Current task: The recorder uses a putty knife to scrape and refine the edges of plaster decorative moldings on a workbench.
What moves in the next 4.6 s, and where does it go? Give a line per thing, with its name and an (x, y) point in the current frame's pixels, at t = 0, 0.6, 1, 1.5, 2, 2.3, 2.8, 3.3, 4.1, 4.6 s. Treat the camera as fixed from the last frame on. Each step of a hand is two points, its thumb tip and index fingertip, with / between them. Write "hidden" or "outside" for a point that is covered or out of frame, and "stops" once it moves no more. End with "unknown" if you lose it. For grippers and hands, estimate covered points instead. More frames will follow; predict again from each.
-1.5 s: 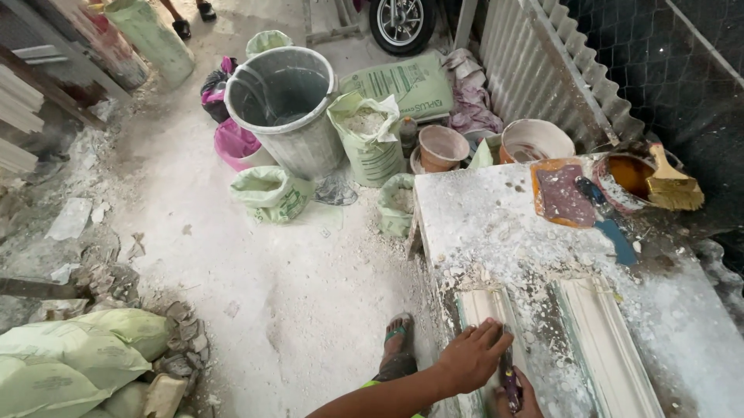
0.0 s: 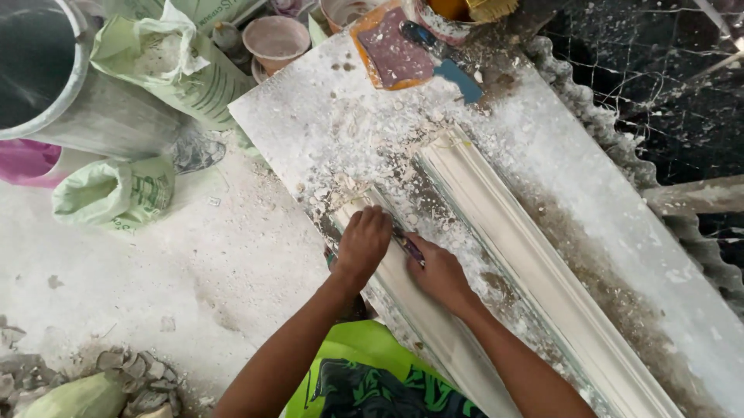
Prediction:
putty knife with purple handle: (401, 237) (396, 230) (389, 229) (387, 228) (393, 240) (382, 226) (371, 280) (366, 266) (418, 305) (465, 361)
left hand: (381, 234)/(383, 217) (373, 230)/(374, 216) (364, 221)/(367, 208) (363, 223)/(366, 208) (365, 229)/(369, 217) (361, 223)/(363, 200) (367, 302)/(377, 296) (341, 253)/(361, 248) (403, 279)/(422, 289) (444, 336)/(464, 341)
right hand: (413, 260)/(409, 234) (407, 256)/(401, 229) (402, 251)/(396, 227) (397, 247)/(391, 222) (400, 252)/(394, 229) (388, 247)/(389, 223) (355, 346)/(376, 302) outside outside outside

